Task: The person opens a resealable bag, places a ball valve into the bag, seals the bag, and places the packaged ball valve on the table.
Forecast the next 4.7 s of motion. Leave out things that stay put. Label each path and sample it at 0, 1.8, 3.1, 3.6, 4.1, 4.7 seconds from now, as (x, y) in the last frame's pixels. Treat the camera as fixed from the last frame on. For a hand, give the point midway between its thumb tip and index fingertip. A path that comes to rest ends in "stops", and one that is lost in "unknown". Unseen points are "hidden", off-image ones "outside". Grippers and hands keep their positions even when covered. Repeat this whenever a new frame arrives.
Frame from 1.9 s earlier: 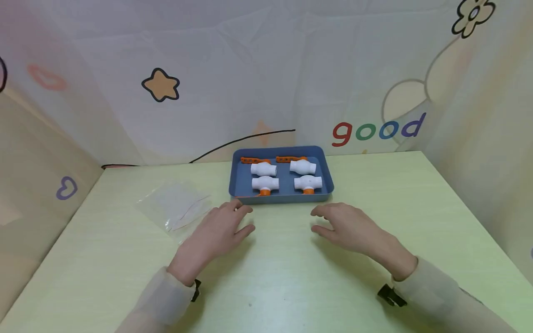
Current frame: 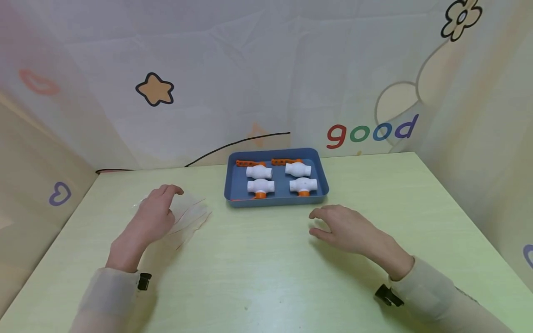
left hand: (183, 198) (192, 216) (199, 207) stops

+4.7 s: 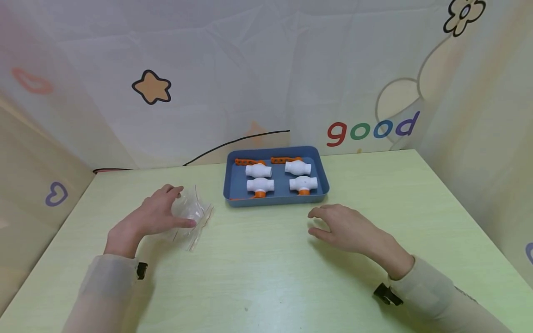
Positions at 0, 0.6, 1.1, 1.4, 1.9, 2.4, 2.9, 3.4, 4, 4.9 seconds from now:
clear resealable plastic bag: (182, 209) (184, 207) (191, 207) (195, 207) (207, 209) (221, 212) (232, 212) (244, 216) (255, 222) (264, 224)
left hand: (198, 203) (202, 203) (208, 204) (213, 204) (224, 206) (236, 208) (247, 211) (259, 215) (268, 222) (275, 222)
right hand: (309, 223) (310, 223) (307, 222) (306, 221) (304, 220) (302, 220) (299, 219) (294, 220) (287, 219) (291, 223)

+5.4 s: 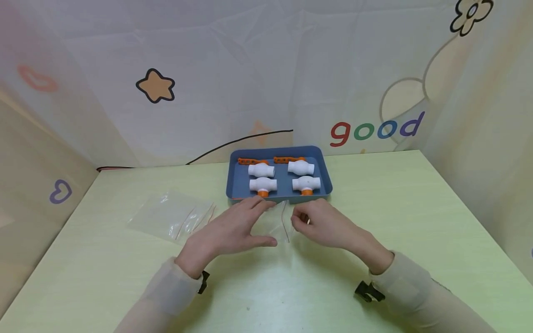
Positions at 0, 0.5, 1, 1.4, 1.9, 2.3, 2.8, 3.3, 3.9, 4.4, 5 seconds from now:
left hand: (278, 220) (273, 220) (271, 220) (270, 219) (271, 219) (272, 219) (271, 220) (267, 219) (260, 219) (270, 216) (274, 216)
right hand: (295, 220) (295, 215) (295, 215) (294, 210) (291, 213) (288, 216) stops

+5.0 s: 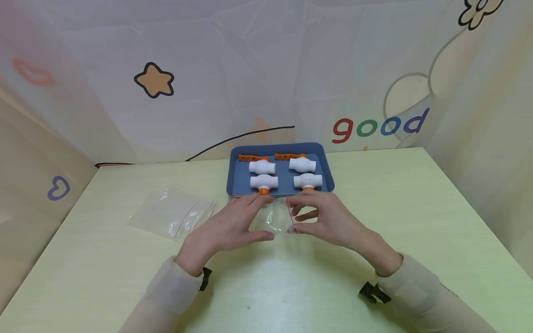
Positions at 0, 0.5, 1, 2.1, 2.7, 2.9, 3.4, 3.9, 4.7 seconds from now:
right hand: (287, 214) (288, 211) (295, 202) (312, 176) (312, 177) (312, 177) (310, 179) (309, 179) (309, 172)

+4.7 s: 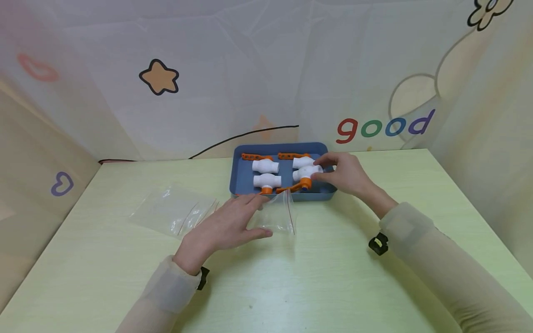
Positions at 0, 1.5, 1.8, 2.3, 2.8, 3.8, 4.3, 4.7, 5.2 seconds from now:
white ball valve with orange handle: (307, 174) (314, 168) (318, 169) (321, 171) (317, 178) (305, 189) (300, 193) (298, 195) (295, 195)
right hand: (313, 172) (322, 167) (326, 167) (330, 169) (327, 175) (317, 187) (313, 190) (310, 192) (307, 192)

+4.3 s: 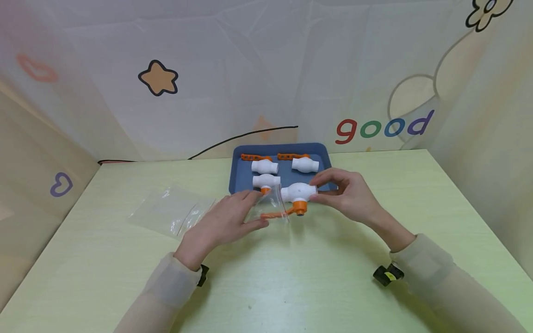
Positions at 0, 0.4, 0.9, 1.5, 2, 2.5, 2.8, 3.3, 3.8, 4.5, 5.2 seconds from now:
clear resealable plastic bag: (265, 207) (266, 207) (268, 209) (271, 209) (274, 210) (275, 210) (276, 210) (272, 208) (272, 209) (274, 215) (277, 215)
white ball valve with orange handle: (299, 193) (296, 195) (293, 196) (289, 197) (284, 203) (282, 205) (281, 204) (276, 201) (277, 201) (276, 205) (277, 209)
left hand: (268, 208) (273, 207) (278, 206) (281, 206) (284, 207) (287, 211) (286, 209) (281, 205) (281, 205) (284, 200) (278, 193)
right hand: (312, 191) (309, 192) (306, 193) (303, 194) (294, 199) (292, 200) (292, 198) (299, 200) (293, 208) (294, 197) (296, 195)

